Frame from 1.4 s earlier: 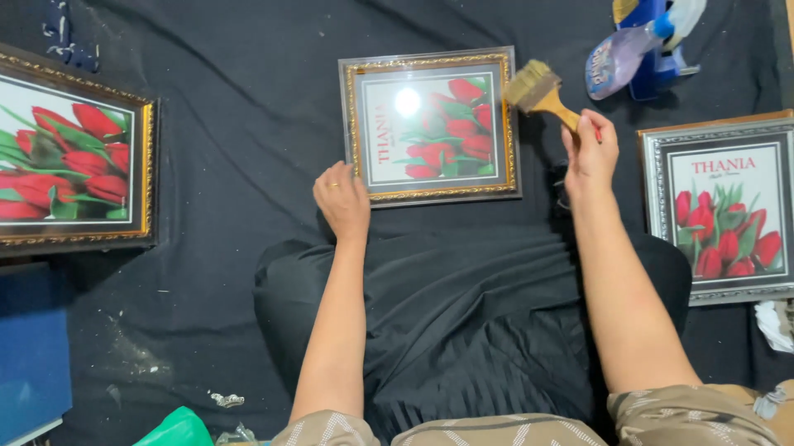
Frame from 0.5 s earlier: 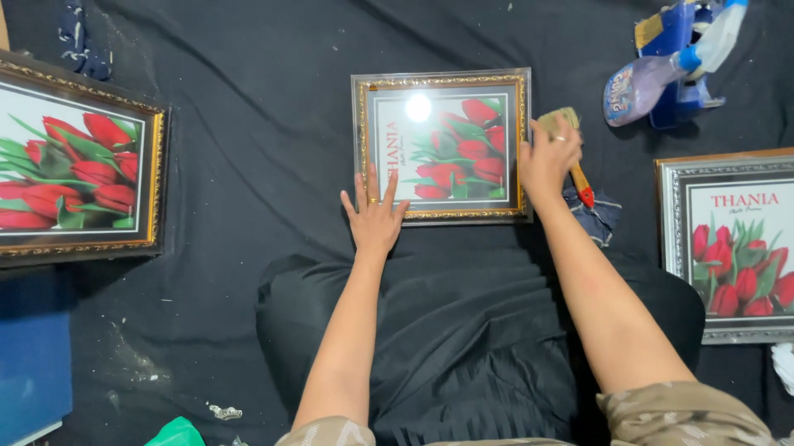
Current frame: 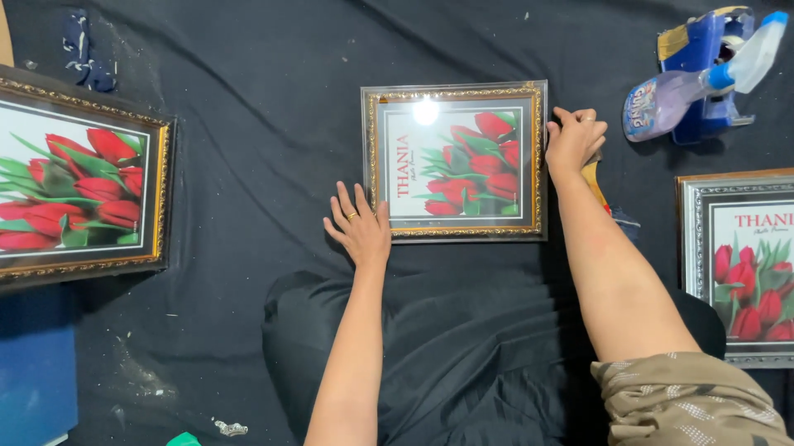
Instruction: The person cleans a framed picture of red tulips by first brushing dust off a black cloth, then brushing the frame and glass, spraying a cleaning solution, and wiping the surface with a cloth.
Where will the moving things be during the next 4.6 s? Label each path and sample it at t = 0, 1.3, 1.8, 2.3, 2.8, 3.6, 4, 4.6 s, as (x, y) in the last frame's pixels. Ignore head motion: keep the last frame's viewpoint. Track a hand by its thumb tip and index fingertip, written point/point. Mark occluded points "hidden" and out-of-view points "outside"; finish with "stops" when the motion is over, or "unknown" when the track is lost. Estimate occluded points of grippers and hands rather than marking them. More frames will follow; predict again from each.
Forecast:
purple spray bottle: (676, 97) (676, 97) (676, 97) (676, 97) (676, 115) (488, 255) (529, 258) (524, 223)
left hand: (386, 202)/(356, 186) (431, 186)/(429, 186) (175, 250)/(165, 257) (280, 212)/(257, 198) (398, 229)/(365, 195) (408, 249)/(366, 198) (409, 248)/(366, 196) (413, 241)/(367, 194)
right hand: (549, 124)/(554, 117) (445, 185)/(437, 187) (449, 192)/(447, 175) (649, 126)/(698, 124) (743, 66)/(763, 84) (464, 198)/(477, 191) (518, 191)/(530, 183) (495, 163)/(492, 154)

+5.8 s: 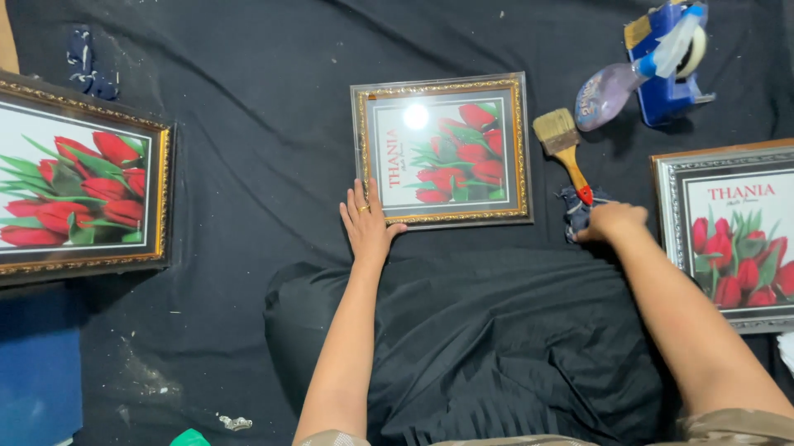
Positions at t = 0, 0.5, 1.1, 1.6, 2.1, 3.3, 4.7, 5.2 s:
navy patterned rag: (583, 214) (581, 185) (468, 213) (476, 204) (487, 216) (472, 146) (495, 188) (363, 152)
left hand: (407, 227)/(372, 179) (460, 207)/(459, 193) (469, 219)/(463, 203) (408, 220)/(410, 204) (481, 228)/(461, 193) (381, 221)/(361, 201) (377, 208)/(355, 197) (396, 227)/(362, 198)
right hand: (572, 232)/(605, 214) (577, 182)/(587, 181) (485, 203)/(476, 196) (538, 178)/(508, 172) (519, 180)/(486, 173) (454, 146)/(463, 120) (498, 189)/(490, 176) (379, 160)/(360, 147)

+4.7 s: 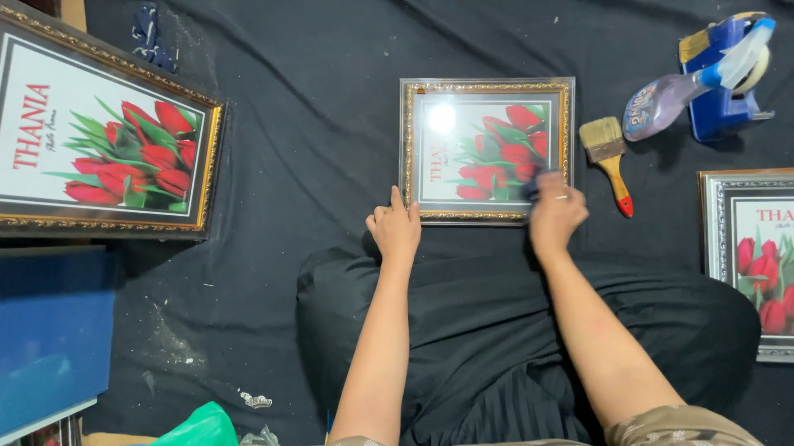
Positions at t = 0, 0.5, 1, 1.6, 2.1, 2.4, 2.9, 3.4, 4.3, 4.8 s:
navy patterned rag: (543, 188) (411, 148) (407, 89) (401, 166) (425, 148) (445, 203) (436, 209) (469, 208) (509, 211) (488, 210)
left hand: (416, 202)/(394, 190) (430, 223)/(400, 191) (428, 228)/(399, 185) (390, 226)/(363, 190) (380, 202)/(357, 181) (394, 196)/(384, 179) (404, 194)/(402, 185) (417, 200)/(408, 188) stops
right hand: (539, 193)/(532, 179) (420, 155)/(403, 141) (412, 93)/(401, 80) (404, 168)/(392, 169) (409, 158)/(396, 149) (435, 223)/(422, 218) (437, 224)/(425, 220) (456, 222)/(448, 218) (488, 224)/(481, 216) (480, 221)/(473, 223)

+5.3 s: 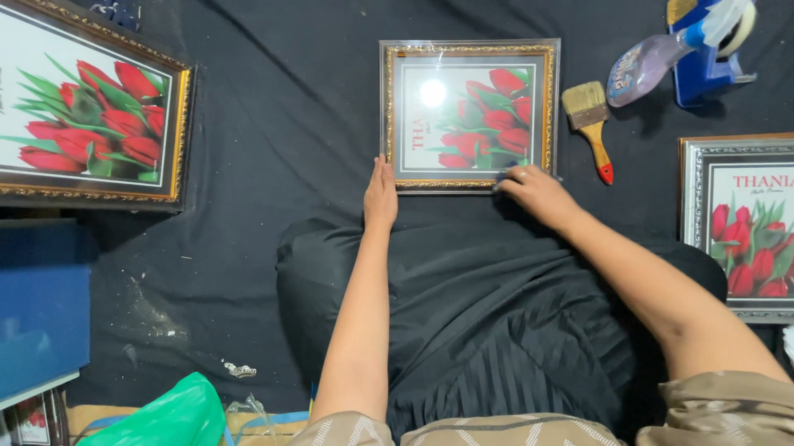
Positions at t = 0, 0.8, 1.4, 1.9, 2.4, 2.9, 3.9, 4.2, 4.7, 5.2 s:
navy patterned rag: (516, 178) (525, 137) (471, 112) (410, 129) (531, 59) (452, 96) (483, 104) (405, 95) (430, 42) (541, 40)
left hand: (387, 165)/(383, 156) (438, 190)/(395, 145) (437, 196)/(389, 144) (438, 190)/(391, 140) (444, 191)/(392, 138) (443, 191)/(392, 139) (452, 191)/(404, 131) stops
right hand: (508, 193)/(503, 189) (523, 146)/(515, 129) (473, 113)/(463, 103) (396, 140)/(392, 122) (521, 83)/(525, 52) (454, 106)/(459, 86) (466, 105)/(473, 116) (405, 108)/(387, 88) (429, 49)/(422, 38) (543, 52)/(538, 40)

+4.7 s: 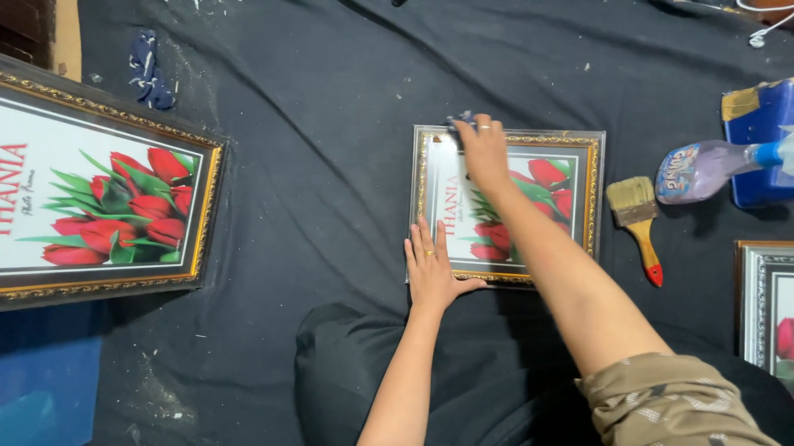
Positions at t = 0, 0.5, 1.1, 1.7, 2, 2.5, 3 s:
navy patterned rag: (466, 128) (585, 129) (497, 139) (500, 141) (587, 139) (596, 159) (589, 214)
right hand: (465, 134)/(457, 123) (586, 141)/(581, 129) (490, 144)/(483, 128) (508, 154)/(493, 138) (591, 147)/(585, 133) (596, 185)/(599, 159) (592, 241)/(587, 216)

